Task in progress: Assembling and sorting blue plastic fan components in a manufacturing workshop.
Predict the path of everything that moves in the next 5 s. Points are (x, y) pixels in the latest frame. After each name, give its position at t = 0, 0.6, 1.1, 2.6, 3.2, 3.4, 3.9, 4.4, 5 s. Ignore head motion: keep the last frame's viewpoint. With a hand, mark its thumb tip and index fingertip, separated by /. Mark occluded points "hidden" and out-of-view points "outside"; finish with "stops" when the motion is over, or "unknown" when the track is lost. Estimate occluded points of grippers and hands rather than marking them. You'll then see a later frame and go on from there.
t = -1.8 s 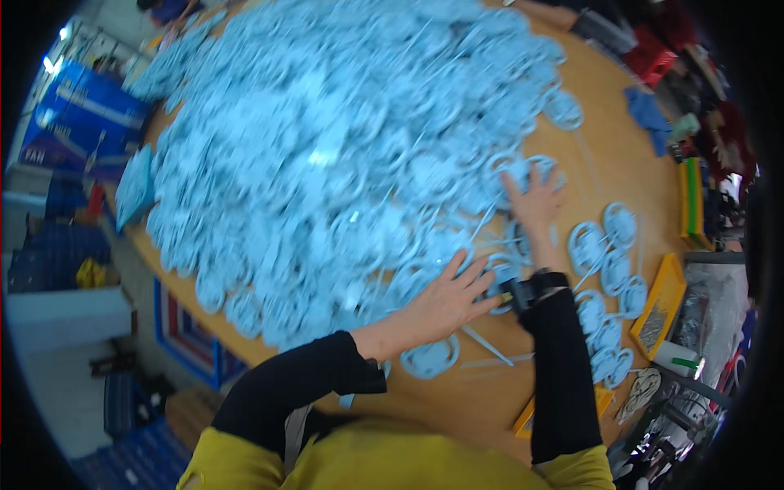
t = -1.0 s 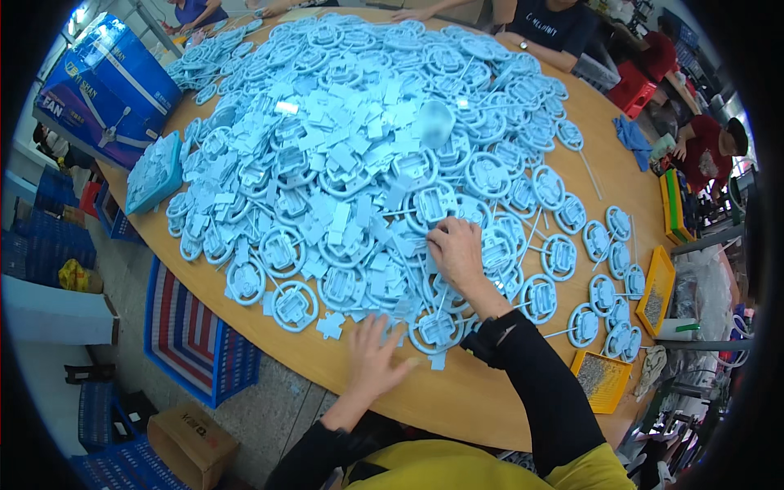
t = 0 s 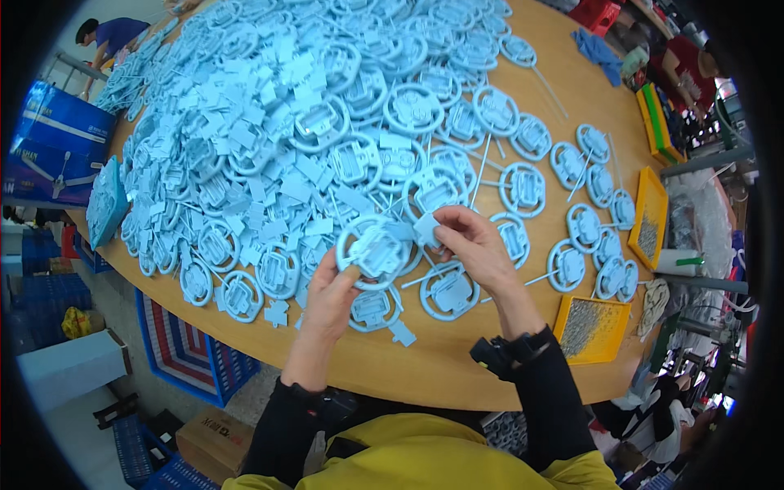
blue plastic wheel with rod: (374, 251) (427, 246) (463, 250) (583, 197) (583, 197) (583, 197) (583, 197) hidden hidden
small blue plastic cover: (428, 228) (431, 258) (469, 256) hidden hidden hidden hidden hidden hidden
blue plastic wheel with rod: (435, 196) (435, 196) (435, 196) (322, 275) (458, 234) (459, 223) (469, 234) (592, 197) (592, 197)
small blue plastic cover: hidden hidden hidden (431, 227) (461, 244) (464, 236) (472, 243) hidden hidden
blue plastic wheel with rod: (523, 190) (523, 190) (523, 190) (523, 190) (523, 190) (523, 190) (523, 190) (539, 187) (480, 222)
left hand: (361, 265)/(360, 238) (427, 256)/(410, 218) (481, 264)/(458, 223) (291, 280)/(322, 255) (463, 255)/(451, 216) (462, 245)/(448, 211) (473, 250)/(460, 216) (526, 213)/(512, 172) (470, 248)/(461, 214)
right hand: (435, 235)/(429, 222) (447, 253)/(455, 229) (484, 249)/(478, 254) (443, 241)/(445, 234) (471, 250)/(465, 254) (476, 245)/(467, 250) (490, 248)/(487, 229) (554, 242)/(544, 229) (498, 256)/(531, 218)

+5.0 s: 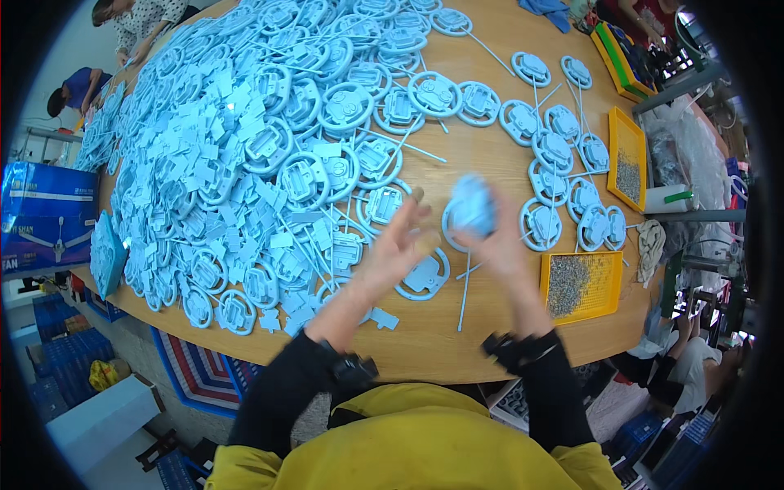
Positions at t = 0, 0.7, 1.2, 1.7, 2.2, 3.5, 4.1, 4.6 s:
blue plastic wheel with rod: hidden (366, 242) (394, 236) (560, 152) (560, 152) (560, 152) (560, 152) hidden
small blue plastic cover: (470, 196) (406, 247) (400, 246) hidden hidden hidden hidden hidden
blue plastic wheel with rod: (303, 180) (303, 180) (303, 180) (298, 184) (311, 182) (434, 234) (438, 214) (566, 97)
small blue plastic cover: hidden hidden hidden hidden (334, 148) (430, 205) (432, 215) hidden
left hand: (425, 228)/(415, 197) (357, 244)/(357, 222) (396, 242)/(391, 217) (318, 197)/(281, 179) (332, 203)/(308, 161) (427, 219)/(415, 187) (430, 216)/(418, 193) (259, 158)/(256, 163)
right hand: (458, 231)/(488, 187) (419, 244)/(414, 234) (412, 242)/(415, 227) (475, 202)/(469, 190) (349, 152)/(352, 145) (444, 241)/(442, 222) (450, 217)/(448, 205) (402, 176)/(404, 160)

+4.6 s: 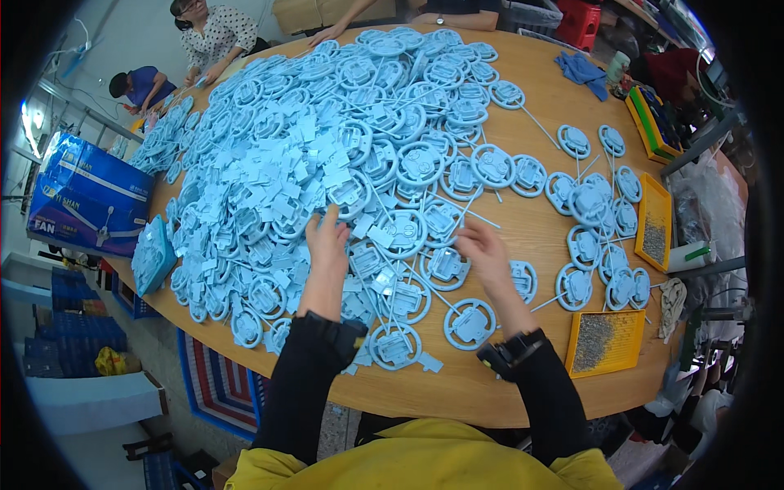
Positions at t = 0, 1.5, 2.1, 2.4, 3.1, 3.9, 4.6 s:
blue plastic wheel with rod: (347, 194) (474, 260) (607, 194) (607, 194) hidden hidden hidden
blue plastic wheel with rod: (492, 165) (492, 165) (492, 168) (483, 178) hidden hidden hidden
blue plastic wheel with rod: (528, 174) (528, 174) (525, 173) (497, 185) hidden hidden hidden
blue plastic wheel with rod: hidden hidden hidden hidden (358, 288) (401, 334) (417, 363)
left hand: (332, 206)/(325, 209) (476, 272)/(461, 245) (470, 186)/(503, 162) (466, 186)/(490, 172) (355, 305)/(347, 305) (387, 346)/(384, 346) (400, 358)/(413, 345)
right hand: (460, 238)/(462, 224) (485, 268)/(488, 257) (511, 198)/(524, 163) (483, 206)/(496, 170) (575, 214)/(603, 179) (612, 295)/(637, 282) (619, 380)/(629, 377)

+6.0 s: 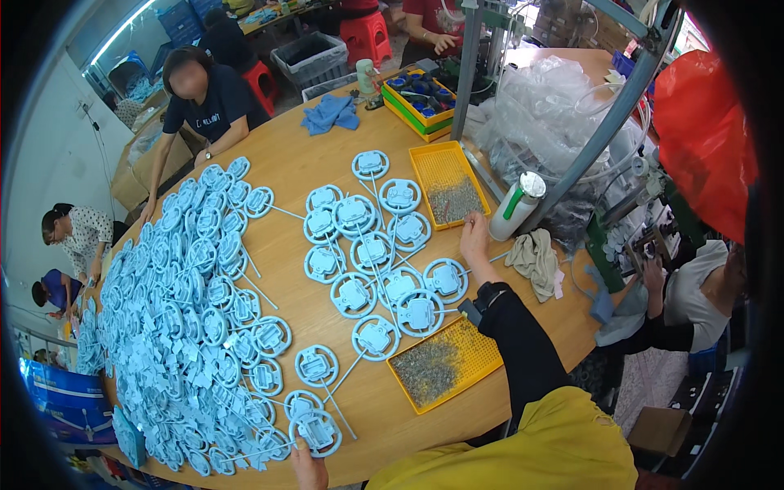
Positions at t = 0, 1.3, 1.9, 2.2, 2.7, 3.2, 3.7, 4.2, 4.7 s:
blue plastic wheel with rod: (316, 432) (297, 445) (276, 487) outside (254, 454) (264, 431) (266, 427) (288, 426) (322, 315)
small blue plastic cover: (302, 447) (302, 447) (302, 447) (297, 445) (310, 430) (271, 434) (271, 430) (288, 430) hidden
left hand: (303, 446)/(299, 436) (298, 451)/(299, 439) (283, 487)/(285, 473) outside/(264, 481) (251, 461)/(247, 444) (273, 444)/(254, 420) (267, 438)/(261, 421) (293, 441)/(272, 414) (296, 441)/(283, 426)
right hand: (467, 223)/(467, 221) (453, 192)/(463, 168) (307, 407)/(298, 397) (302, 446)/(291, 436) (310, 430)/(309, 423) (279, 437)/(281, 435) (279, 425)/(283, 425) (294, 428)/(298, 412) (315, 422)/(294, 396)

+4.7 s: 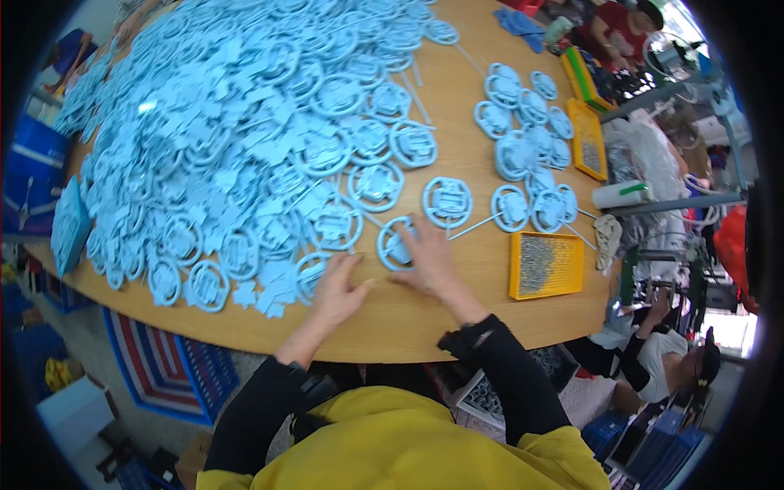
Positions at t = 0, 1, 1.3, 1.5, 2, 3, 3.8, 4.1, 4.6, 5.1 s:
blue plastic wheel with rod: (447, 202) (415, 226) (392, 246) stops
blue plastic wheel with rod: (317, 277) (310, 281) (307, 277) (300, 289) (255, 293) (252, 276) (414, 214) (403, 102) stops
blue plastic wheel with rod: (239, 254) (239, 254) (239, 254) (239, 254) (239, 254) (239, 254) (239, 254) (229, 245) (246, 223) (257, 202)
left hand: (368, 282)/(361, 255) (316, 288)/(283, 272) (328, 280)/(299, 266) (323, 284)/(315, 268) (292, 291)/(288, 274) (306, 267)/(295, 240) (304, 272)/(280, 254) (238, 252)/(218, 253) (265, 211)/(245, 216) (253, 207)/(239, 212)
right hand: (397, 267)/(401, 223) (417, 233)/(439, 200) (343, 291)/(353, 265) (350, 284)/(358, 274) (324, 206)/(320, 188) (317, 256)/(323, 238) (436, 216)/(433, 212) (267, 231)/(260, 208) (296, 213)/(298, 200) (283, 187)/(287, 176)

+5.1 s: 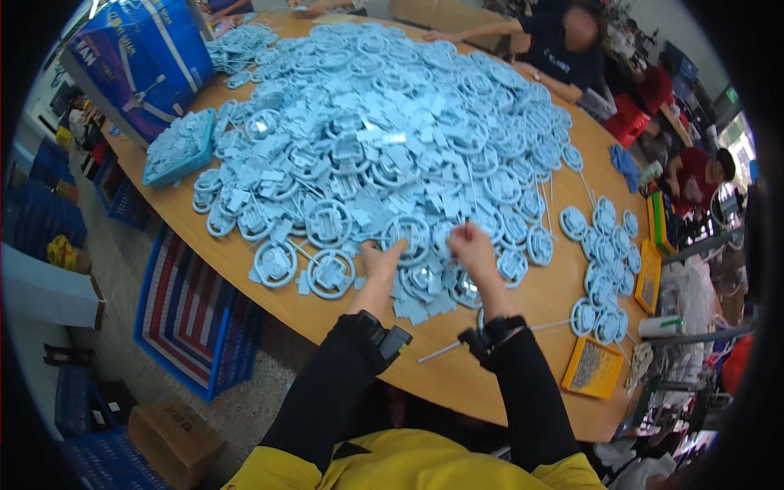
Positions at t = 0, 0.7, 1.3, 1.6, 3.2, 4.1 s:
blue plastic wheel with rod: (405, 239) (449, 269) (450, 274) (451, 277) (573, 241) (579, 243)
small blue plastic cover: (448, 241) (453, 277) (451, 276) (451, 279) hidden hidden
blue plastic wheel with rod: (328, 223) (328, 223) (328, 223) (328, 223) (327, 243) (433, 265)
left hand: (399, 242)/(379, 239) (451, 283)/(441, 260) (456, 285)/(437, 258) (455, 290)/(439, 261) (332, 238)/(322, 234) (422, 258)/(423, 249)
right hand: (447, 239)/(451, 232) (462, 281)/(462, 280) (463, 281)/(462, 281) (460, 285)/(461, 285) (592, 241)/(588, 243) (457, 222)/(456, 217)

